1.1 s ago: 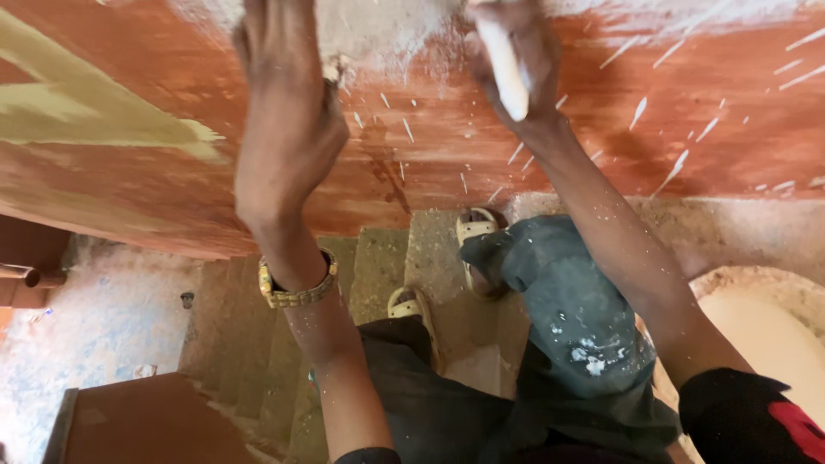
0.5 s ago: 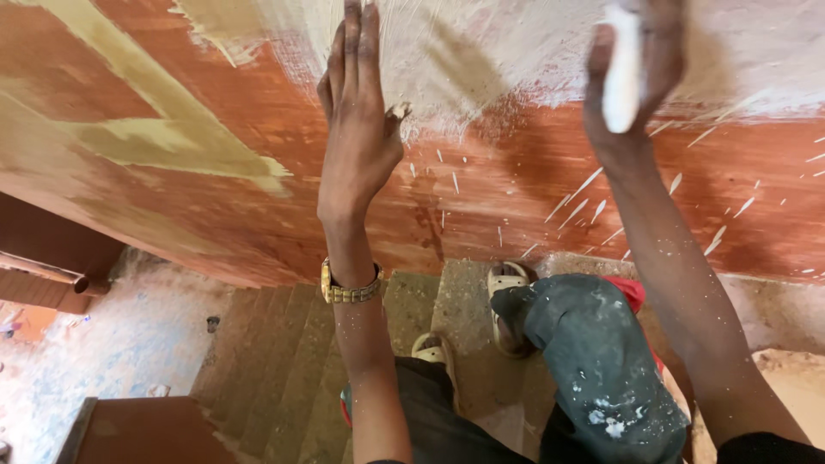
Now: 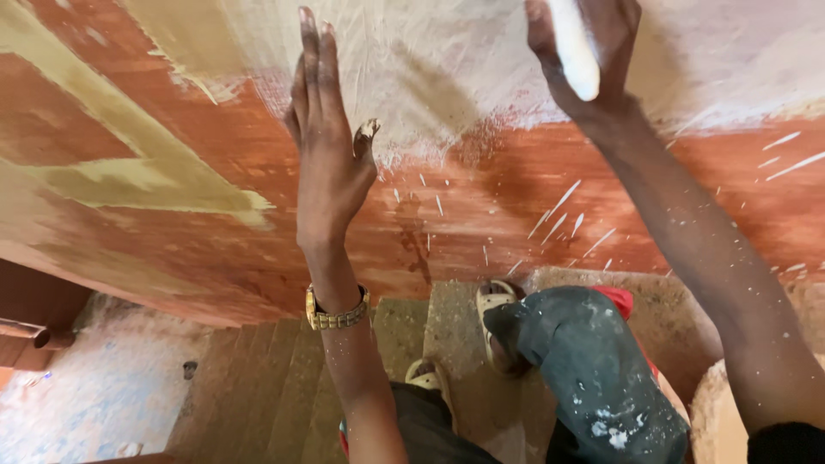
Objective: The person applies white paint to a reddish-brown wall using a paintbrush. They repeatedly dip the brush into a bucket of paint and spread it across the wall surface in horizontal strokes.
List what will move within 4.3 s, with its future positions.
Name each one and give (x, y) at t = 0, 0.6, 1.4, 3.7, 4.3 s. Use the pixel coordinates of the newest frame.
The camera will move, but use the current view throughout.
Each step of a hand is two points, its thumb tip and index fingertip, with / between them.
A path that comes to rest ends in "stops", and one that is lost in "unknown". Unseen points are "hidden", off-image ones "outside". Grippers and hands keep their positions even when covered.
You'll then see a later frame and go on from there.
white-handled paintbrush: (567, 19) outside (402, 116) hidden (698, 53)
left hand: (352, 129)/(328, 46) (333, 136)/(315, 30) (341, 112)/(313, 33) (414, 120)/(401, 36) (406, 119)/(409, 39)
right hand: (511, 44)/(507, 24) (480, 28)/(476, 6) (425, 121)/(403, 110) unknown

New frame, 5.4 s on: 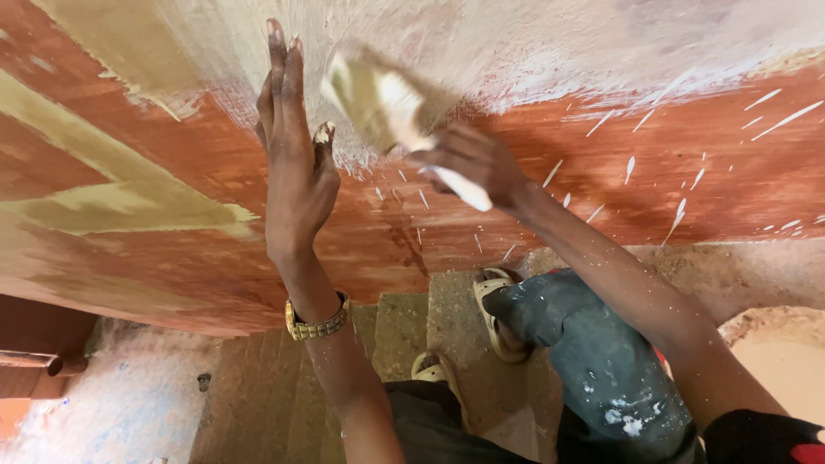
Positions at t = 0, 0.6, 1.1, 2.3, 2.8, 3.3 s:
white-handled paintbrush: (406, 126) (417, 106) (490, 82) (385, 127) (379, 141) (557, 45)
left hand: (303, 146)/(299, 55) (327, 137)/(296, 60) (338, 136)/(310, 63) (313, 132)/(288, 55) (308, 142)/(287, 50) (313, 129)/(296, 57)
right hand: (423, 169)/(417, 154) (430, 152)/(428, 136) (474, 122)/(482, 106) (398, 153)/(388, 141) (395, 166)/(386, 156) (483, 61)/(487, 32)

